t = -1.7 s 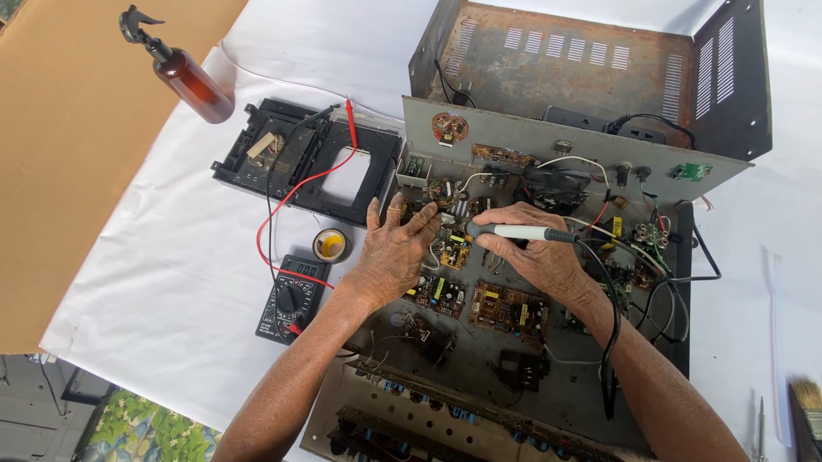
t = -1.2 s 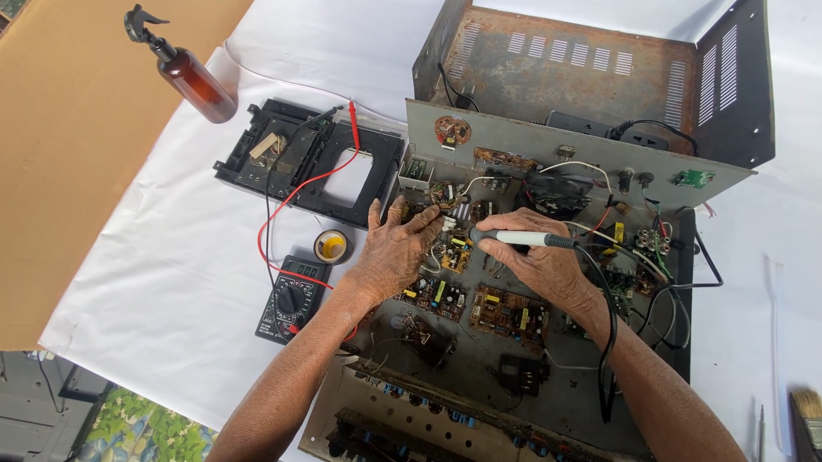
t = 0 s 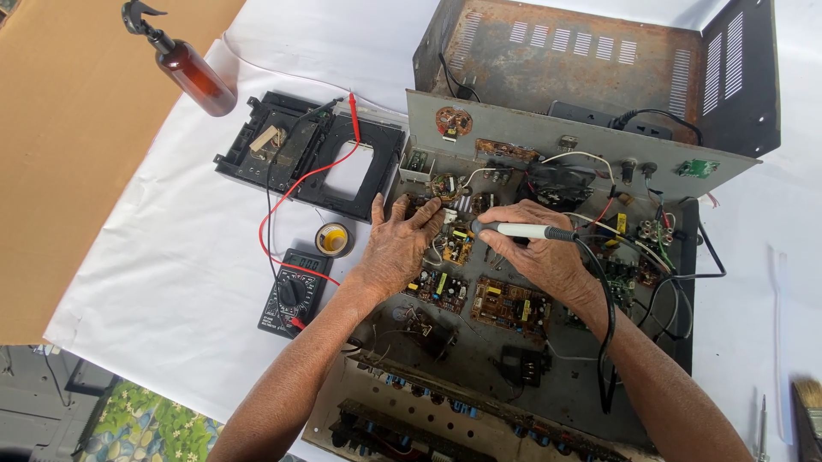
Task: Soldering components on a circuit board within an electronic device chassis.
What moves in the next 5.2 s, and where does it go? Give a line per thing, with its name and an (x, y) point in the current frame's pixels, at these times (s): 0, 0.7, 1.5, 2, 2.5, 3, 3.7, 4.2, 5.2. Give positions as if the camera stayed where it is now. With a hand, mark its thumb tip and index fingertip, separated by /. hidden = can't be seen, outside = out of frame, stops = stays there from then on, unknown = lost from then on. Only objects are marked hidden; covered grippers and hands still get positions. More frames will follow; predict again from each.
white and grey corded soldering iron: (516, 230) (512, 230) (515, 229) (515, 230) (518, 230) (522, 227) (534, 222) (553, 247) (544, 286)
left hand: (412, 249)/(441, 219) (415, 244)/(441, 219) (414, 244)/(440, 220) (415, 244)/(441, 218) (413, 247)/(440, 220) (411, 247)/(441, 219) (411, 248)/(442, 219) (424, 246)/(442, 218) (455, 285)/(443, 220)
right hand: (476, 236)/(487, 225) (481, 240)/(481, 212) (484, 239)/(485, 214) (481, 250)/(485, 218) (479, 244)/(485, 227) (484, 244)/(495, 222) (489, 234)/(497, 200) (508, 259)/(509, 233) (505, 303)/(504, 271)

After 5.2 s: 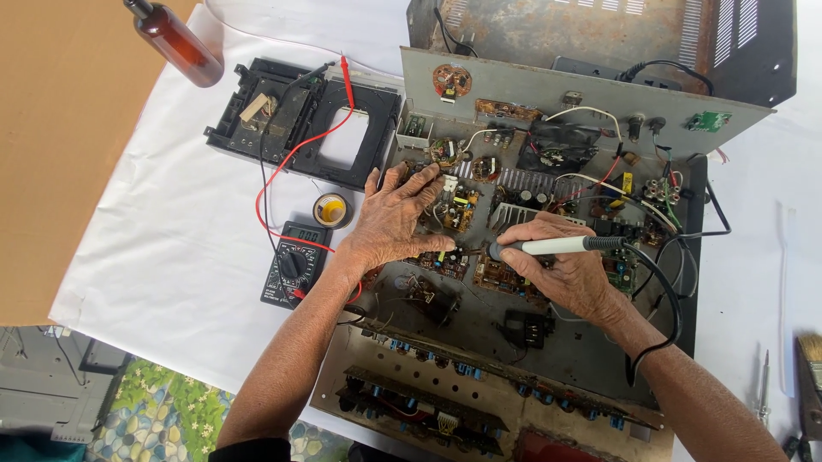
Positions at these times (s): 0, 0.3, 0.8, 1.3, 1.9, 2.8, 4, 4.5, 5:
white and grey corded soldering iron: (545, 246) (549, 250) (541, 253) (536, 269) (530, 274) (524, 275) (525, 285) (530, 284) (524, 292)
right hand: (505, 264)/(504, 233) (509, 274)/(509, 240) (502, 263)/(505, 246) (493, 273)/(488, 260) (489, 276)/(486, 259) (482, 277)/(481, 261) (485, 283)/(479, 268) (489, 281)/(483, 264) (486, 287)/(481, 273)

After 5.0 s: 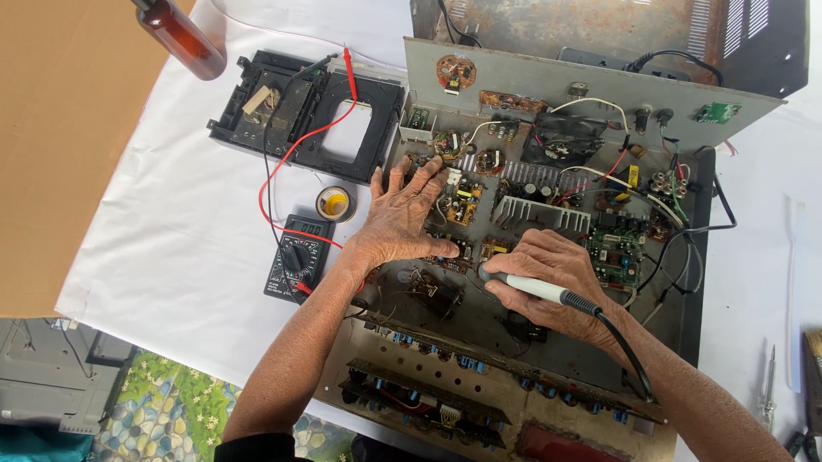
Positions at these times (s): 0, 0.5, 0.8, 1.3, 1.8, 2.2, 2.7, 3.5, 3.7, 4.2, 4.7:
white and grey corded soldering iron: (529, 285) (529, 286) (527, 286) (526, 284) (525, 283) (527, 289) (529, 284) (573, 282) (597, 282) (606, 278) (590, 280)
left hand: (460, 256)/(446, 176) (460, 255)/(445, 176) (459, 255)/(446, 175) (460, 255)/(445, 176) (461, 255)/(446, 174) (459, 255)/(446, 175) (459, 256)/(446, 175) (462, 259)/(446, 177) (465, 258)/(447, 178) (452, 300)/(456, 243) (465, 301)/(478, 261)
right hand: (491, 280)/(485, 266) (490, 281)/(487, 265) (488, 281)/(485, 264) (489, 279)/(484, 266) (487, 277)/(482, 265) (487, 285)/(482, 271) (490, 283)/(484, 269) (520, 279)/(518, 255) (543, 280)/(548, 256) (547, 279)/(558, 259) (536, 277)/(546, 260)

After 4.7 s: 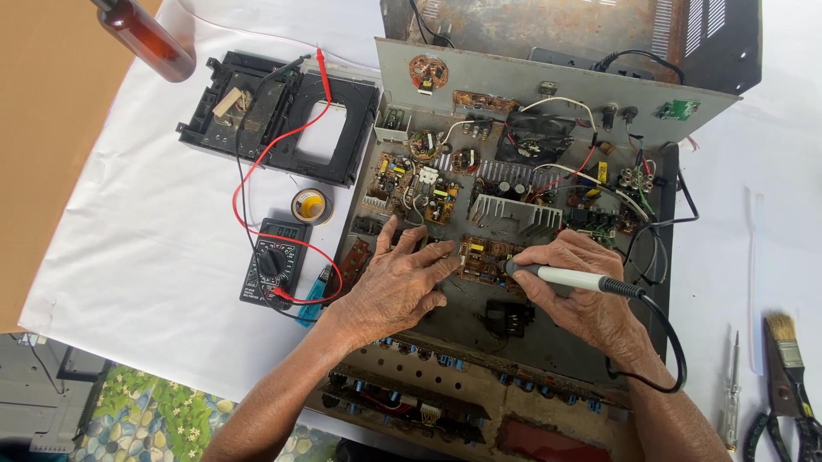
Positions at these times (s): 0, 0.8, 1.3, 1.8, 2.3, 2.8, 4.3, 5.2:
white and grey corded soldering iron: (561, 276) (555, 287) (558, 291) (551, 294) (550, 302) (562, 301) (564, 275) (570, 275)
left hand: (444, 301)/(455, 261) (460, 318)/(471, 271) (463, 331)/(468, 288) (486, 359)/(482, 297) stops
right hand: (510, 274)/(519, 258) (511, 288)/(513, 262) (516, 292)/(515, 264) (513, 290)/(510, 267) (513, 297)/(509, 269) (520, 296)/(517, 270) (521, 279)/(522, 254) (519, 273)/(527, 249)

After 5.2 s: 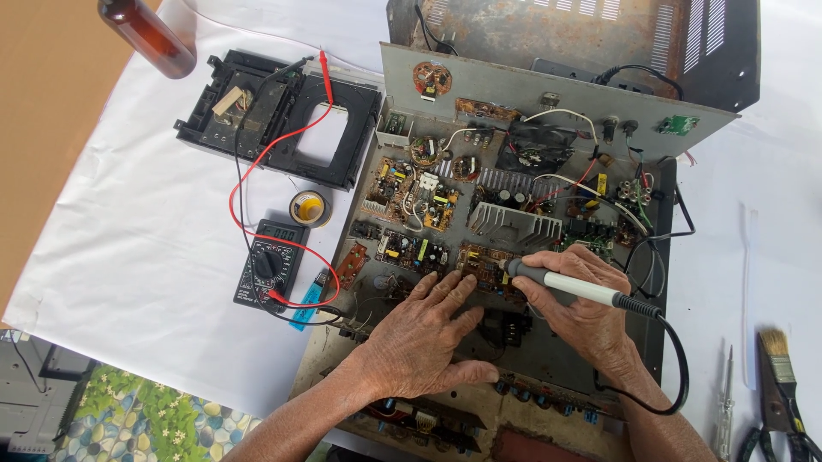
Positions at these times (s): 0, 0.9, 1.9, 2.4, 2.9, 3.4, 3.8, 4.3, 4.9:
white and grey corded soldering iron: (572, 285) (570, 288) (574, 296) (560, 303) (557, 309) (555, 322) (573, 331) (547, 326) (543, 324)
left hand: (488, 370)/(486, 310) (490, 371)/(486, 310) (491, 374)/(485, 307) (467, 401)/(461, 330) (485, 423)/(480, 339) (484, 425)/(483, 343) (441, 285)/(452, 266) (432, 271)/(432, 268) (421, 314)/(419, 288)
right hand: (520, 282)/(529, 258) (521, 283)/(528, 259) (522, 289)/(528, 268) (517, 303)/(519, 281) (514, 303)/(514, 282) (512, 316)/(511, 291) (525, 320)/(525, 296) (502, 320)/(500, 295) (504, 314)/(499, 288)

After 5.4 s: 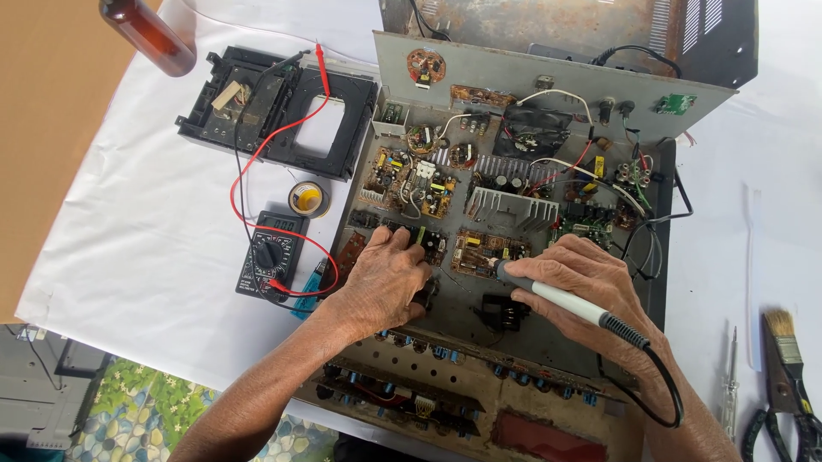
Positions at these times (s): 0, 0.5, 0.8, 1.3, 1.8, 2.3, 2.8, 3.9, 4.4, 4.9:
white and grey corded soldering iron: (559, 296) (548, 305) (543, 301) (549, 304) (554, 299) (552, 288) (550, 282) (554, 282) (559, 266) (558, 272)
left hand: (420, 311)/(412, 281) (440, 303)/(431, 283) (439, 301)/(433, 286) (457, 266)/(461, 252) (460, 265)/(468, 248) stops
right hand: (518, 288)/(511, 261) (520, 318)/(516, 302) (514, 314)/(511, 299) (517, 301)/(508, 278) (522, 297)/(516, 273) (508, 289)/(508, 263) (504, 290)/(506, 261) (509, 282)/(510, 266) (515, 274)/(519, 258) (510, 268)/(519, 258)

